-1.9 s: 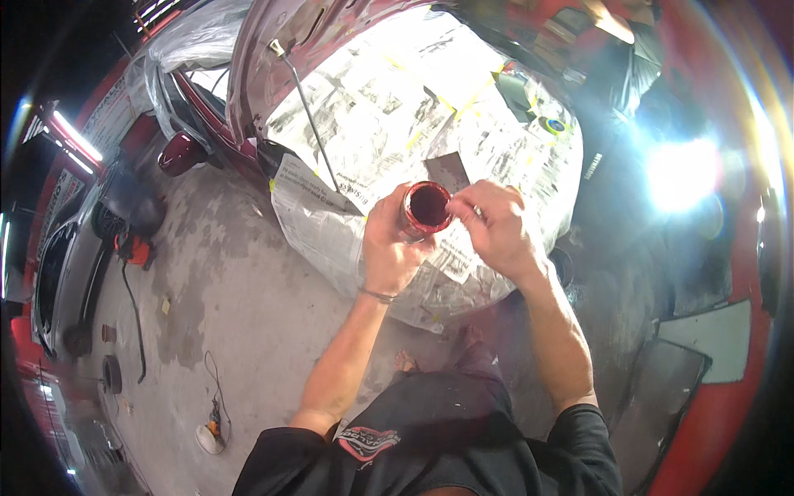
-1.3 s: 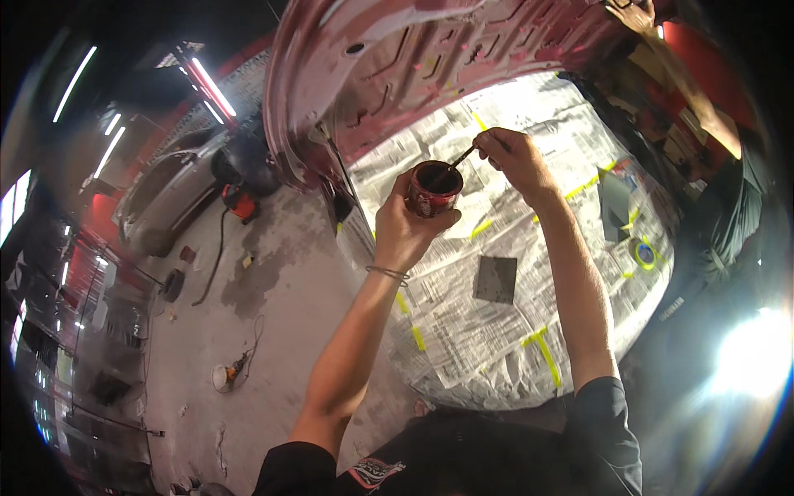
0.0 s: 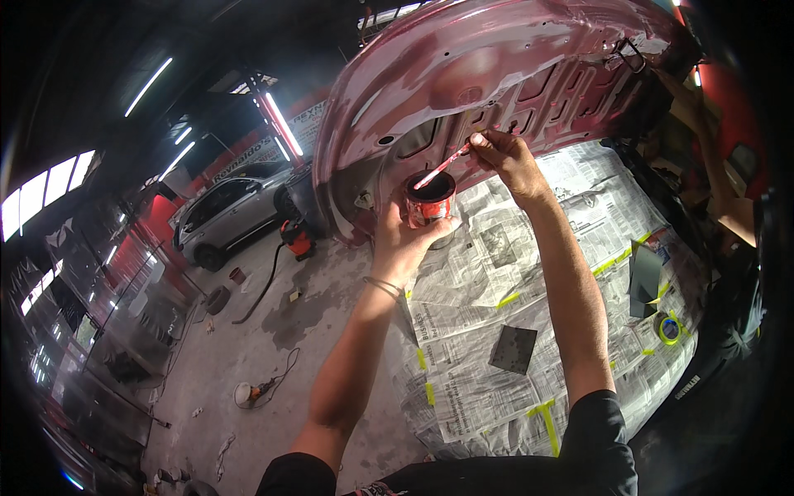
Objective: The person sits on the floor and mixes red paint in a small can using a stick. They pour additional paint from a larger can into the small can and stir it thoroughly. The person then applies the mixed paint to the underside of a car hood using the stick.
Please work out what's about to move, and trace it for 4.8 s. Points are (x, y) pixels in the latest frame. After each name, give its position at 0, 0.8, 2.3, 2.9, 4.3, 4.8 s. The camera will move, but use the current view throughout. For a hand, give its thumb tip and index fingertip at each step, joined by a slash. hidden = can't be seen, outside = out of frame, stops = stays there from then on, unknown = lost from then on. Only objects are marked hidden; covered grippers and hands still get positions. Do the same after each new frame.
small red paint can: (431, 200) (442, 210) (461, 269) (471, 270) (560, 348) (571, 351)
thin paint stirring stick: (447, 164) (478, 192) (494, 249) (499, 234) (578, 347) (589, 348)
left hand: (456, 221)/(428, 183) (459, 243)/(445, 196) (469, 286)/(450, 250) (477, 290)/(460, 249) (554, 367)/(562, 330) (558, 365)/(572, 327)
right hand: (471, 136)/(466, 148) (480, 199)/(471, 189) (506, 237)/(512, 249) (524, 221)/(526, 211) (577, 349)/(582, 351) (592, 335)/(591, 337)

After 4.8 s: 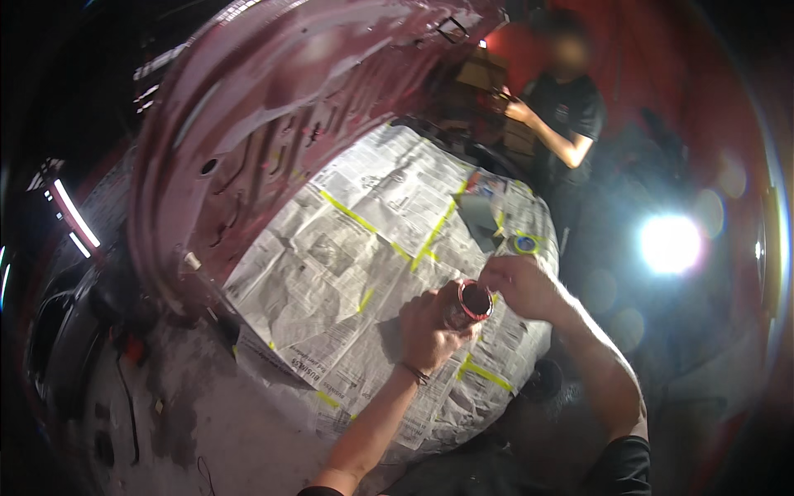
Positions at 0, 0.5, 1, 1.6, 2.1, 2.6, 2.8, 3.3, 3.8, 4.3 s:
small red paint can: (469, 304) (413, 118) (413, 87) (423, 102) (362, 481) hidden hidden hidden hidden hidden
thin paint stirring stick: (489, 290) (369, 42) (360, 21) (383, 27) outside hidden hidden hidden hidden hidden
left hand: (464, 322)/(458, 285) (437, 151)/(388, 113) (439, 128)/(384, 84) (451, 147)/(388, 98) (404, 454)/(357, 427) outside outside unknown
right hand: (486, 278)/(484, 281) outside outside outside (396, 421)/(385, 425) outside outside outside unknown

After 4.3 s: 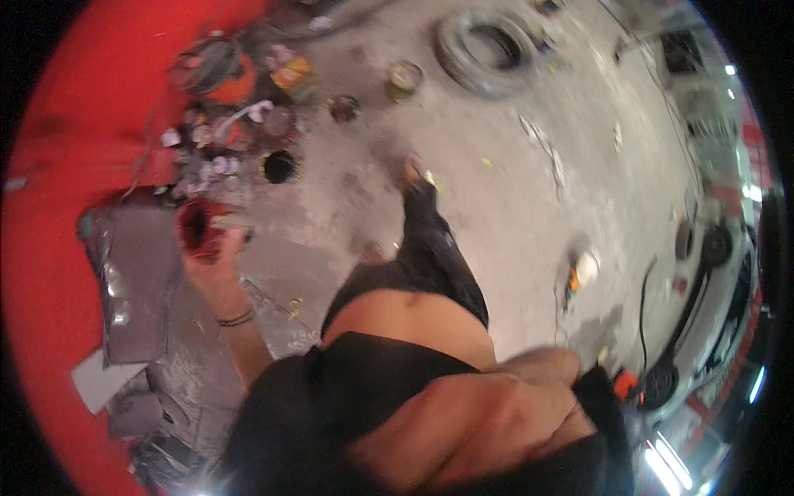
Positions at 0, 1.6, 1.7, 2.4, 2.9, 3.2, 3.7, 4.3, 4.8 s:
small red paint can: (202, 229) (268, 103) (274, 105) (334, 137) stops
thin paint stirring stick: hidden (235, 90) (242, 92) (320, 130) (325, 124) (325, 124) (325, 128) (331, 131) (325, 136)
large open yellow paint can: (280, 166) (280, 166) (280, 166) (280, 166) (280, 166) (280, 166) (280, 166) (293, 167) (305, 156)
left hand: (239, 227)/(205, 204) (300, 98)/(287, 125) (304, 100)/(292, 127) (347, 132)/(337, 149) (358, 160)/(344, 176) (329, 178)/(328, 191) (285, 193)/(283, 209) (294, 180)/(295, 184) (316, 163)/(313, 188)
right hand: outside (416, 33)/(425, 47) (416, 37)/(424, 50) (327, 87)/(319, 94) (380, 49)/(385, 59) (363, 49)/(366, 54) (322, 124)/(323, 125) (335, 128)/(327, 129) (327, 136)/(324, 137)

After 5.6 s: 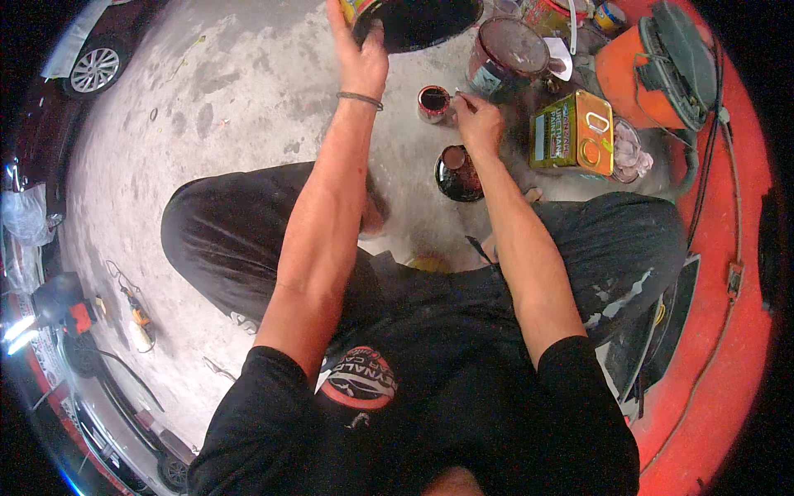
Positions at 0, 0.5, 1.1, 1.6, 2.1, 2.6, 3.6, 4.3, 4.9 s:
large open yellow paint can: (412, 17) (413, 7) outside outside outside outside outside outside outside
left hand: (377, 24)/outside outside outside outside outside outside outside outside outside

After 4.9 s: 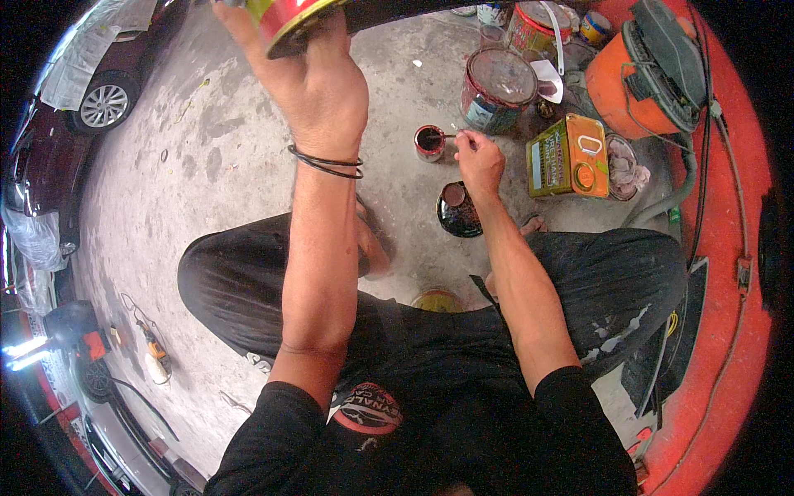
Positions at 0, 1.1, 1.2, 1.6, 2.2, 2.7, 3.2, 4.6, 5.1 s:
large open yellow paint can: (347, 16) (397, 9) (389, 6) (384, 1) (379, 13) (347, 15) (354, 30) (371, 18) outside
left hand: (303, 25)/(248, 7) (328, 8)/outside (327, 7)/outside (326, 9)/outside (332, 13)/outside (316, 18)/outside (317, 20)/(263, 3) (311, 24)/(270, 4) (316, 3)/outside
right hand: (459, 134)/(462, 134) (459, 135)/(460, 136) (458, 135)/(460, 136) (457, 136)/(460, 135) (460, 138)/(460, 139) (454, 147)/(460, 149) (461, 148)/(465, 150) (466, 150)/(469, 147) (471, 153)/(474, 148)

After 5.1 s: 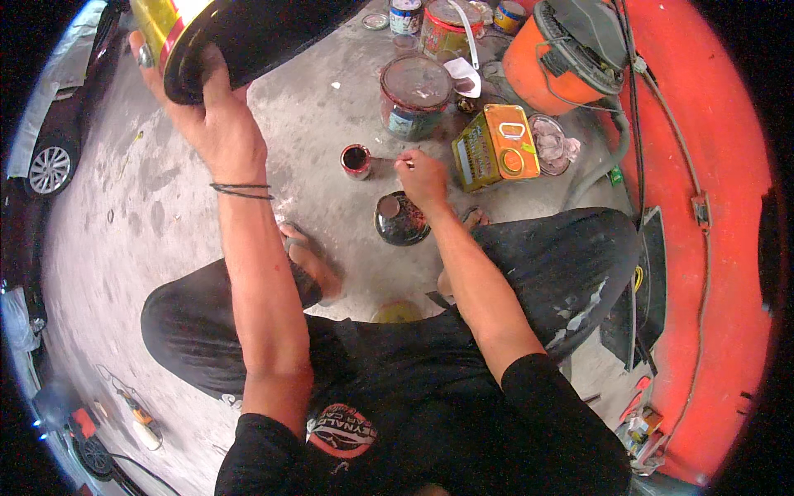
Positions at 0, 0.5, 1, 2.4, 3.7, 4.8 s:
large open yellow paint can: (248, 40) (222, 29) (228, 33) (102, 63) (288, 42) (341, 88)
left hand: (222, 50)/(143, 50) (193, 61)/(126, 61) (191, 57)/(104, 69) (124, 81)/(66, 72) (254, 49)/(199, 32) (293, 95)/(261, 75)

